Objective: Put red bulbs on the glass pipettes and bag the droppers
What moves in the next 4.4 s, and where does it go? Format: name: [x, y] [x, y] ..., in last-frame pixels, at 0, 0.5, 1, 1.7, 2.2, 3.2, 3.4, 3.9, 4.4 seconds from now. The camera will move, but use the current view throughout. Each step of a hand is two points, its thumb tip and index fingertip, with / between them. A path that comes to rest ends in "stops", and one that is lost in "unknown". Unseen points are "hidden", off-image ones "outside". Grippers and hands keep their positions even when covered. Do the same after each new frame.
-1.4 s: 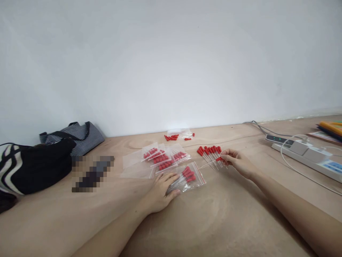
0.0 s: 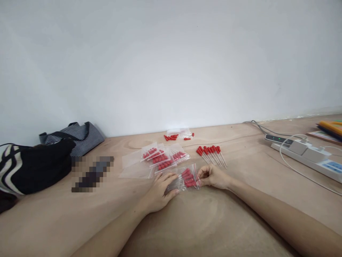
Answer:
clear zip bag of droppers: [183, 180] [183, 185] [196, 176] [193, 174] [192, 171] stops
left hand: [177, 191]/[180, 177] [178, 191]/[184, 179] [185, 178]/[190, 175] [188, 188]/[184, 188] [184, 182]/[182, 186] [188, 181]/[189, 183] [189, 180]/[191, 181] [184, 180]/[187, 180] [184, 180]/[186, 181]
right hand: [197, 187]/[198, 183] [190, 196]/[196, 190] [207, 193]/[202, 181] [206, 181]/[204, 182] [207, 179]/[207, 181] [198, 181]/[196, 181] [196, 182]/[196, 182] [198, 179]/[196, 178] [194, 180]/[193, 180]

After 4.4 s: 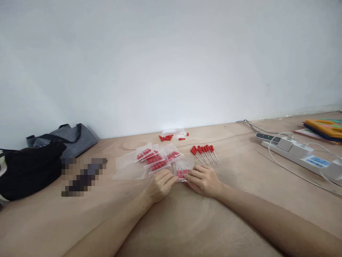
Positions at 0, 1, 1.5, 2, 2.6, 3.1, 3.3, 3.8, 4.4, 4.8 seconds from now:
clear zip bag of droppers: [184, 170] [185, 174] [185, 168] [173, 153] stops
clear zip bag: [128, 161] [128, 161] [128, 161] [128, 161] [128, 159] [129, 157] [115, 151] [172, 188] stops
left hand: [177, 179]/[179, 180] [180, 182]/[179, 187] [174, 172]/[177, 170] [171, 154]/[172, 155] [127, 163]/[127, 161] [120, 159]/[119, 160] [102, 157]/[100, 158] [162, 201]/[162, 199] [179, 196]/[180, 175] [180, 196]/[180, 176]
right hand: [188, 180]/[187, 179] [193, 181]/[200, 182] [208, 160]/[213, 171] [204, 164]/[214, 173] [198, 157]/[199, 158] [198, 157]/[198, 158] [199, 157]/[200, 156] [203, 165]/[205, 146] [201, 161]/[208, 156] [201, 159]/[208, 156]

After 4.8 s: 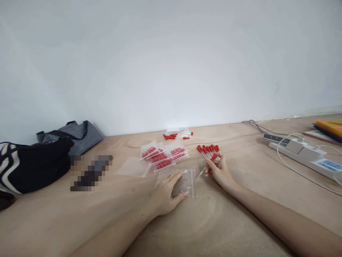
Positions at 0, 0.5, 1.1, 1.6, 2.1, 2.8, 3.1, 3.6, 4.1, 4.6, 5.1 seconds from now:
clear zip bag: [178, 183] [178, 183] [177, 181] [181, 180] [187, 179] [186, 178] [187, 178] [188, 177] [185, 176] [187, 178] [186, 179]
glass dropper with red bulb: [207, 166] [204, 168] [187, 182] [186, 186] [185, 183] stops
glass dropper with red bulb: hidden hidden hidden hidden hidden [200, 151] [211, 163] [200, 167] [185, 175] [185, 178] [185, 178]
left hand: [185, 194]/[185, 174] [185, 194]/[184, 173] [185, 190]/[185, 175] [191, 190]/[190, 171] [175, 189]/[180, 184] [173, 188]/[179, 185] [173, 188]/[179, 186] [173, 188]/[177, 176] [172, 188]/[177, 180] [173, 188]/[174, 186] [173, 190]/[176, 184]
right hand: [207, 158]/[214, 155] [204, 161]/[209, 159] [194, 182]/[193, 178] [193, 185]/[193, 185] [201, 170]/[203, 175] [199, 150]/[197, 148] [214, 148]/[213, 147] [203, 163]/[208, 162] [191, 173]/[193, 176] [203, 155]/[204, 153] [202, 151]/[203, 153]

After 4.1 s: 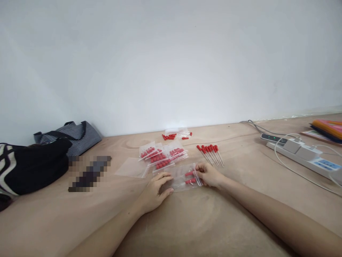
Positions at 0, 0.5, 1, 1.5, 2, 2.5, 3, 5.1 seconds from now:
glass dropper with red bulb: hidden hidden [200, 149] [210, 165] [209, 164] [196, 177] [187, 182] hidden
right hand: [190, 174]/[192, 177] [202, 155]/[203, 153] [201, 151]/[202, 153] [207, 168]/[210, 147] [208, 156]/[215, 154] [202, 172]/[206, 171] [198, 183]/[199, 183] [209, 153]/[209, 146]

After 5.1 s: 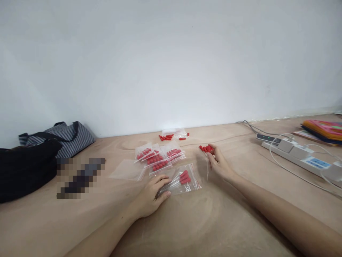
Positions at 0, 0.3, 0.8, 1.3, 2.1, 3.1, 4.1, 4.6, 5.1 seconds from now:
glass dropper with red bulb: [208, 162] [205, 164] [192, 180] [185, 186] hidden hidden hidden hidden hidden
glass dropper with red bulb: hidden hidden [217, 155] [217, 155] [216, 151] [206, 164] [185, 173] [179, 177] [178, 179]
right hand: [207, 154]/[207, 146] [206, 159]/[211, 156] [196, 179]/[201, 175] [194, 187]/[195, 186] [207, 148]/[208, 148] [213, 150]/[215, 156] [193, 166]/[192, 163] [188, 171]/[186, 166] [186, 172]/[186, 169]

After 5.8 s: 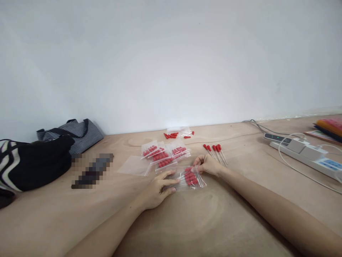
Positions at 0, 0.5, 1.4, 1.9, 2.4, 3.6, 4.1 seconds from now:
clear zip bag: [187, 179] [187, 178] [201, 175] [195, 169] [193, 170] stops
left hand: [174, 190]/[181, 183] [173, 189]/[181, 181] [187, 177]/[195, 175] [188, 181]/[190, 182] [185, 181]/[186, 183] [190, 178]/[192, 180] [188, 179]/[191, 181]
right hand: [190, 171]/[195, 168] [190, 168]/[194, 167] [220, 195]/[211, 184] [211, 189]/[202, 172] [207, 181]/[207, 181] [198, 178]/[199, 180] [196, 179]/[197, 182]

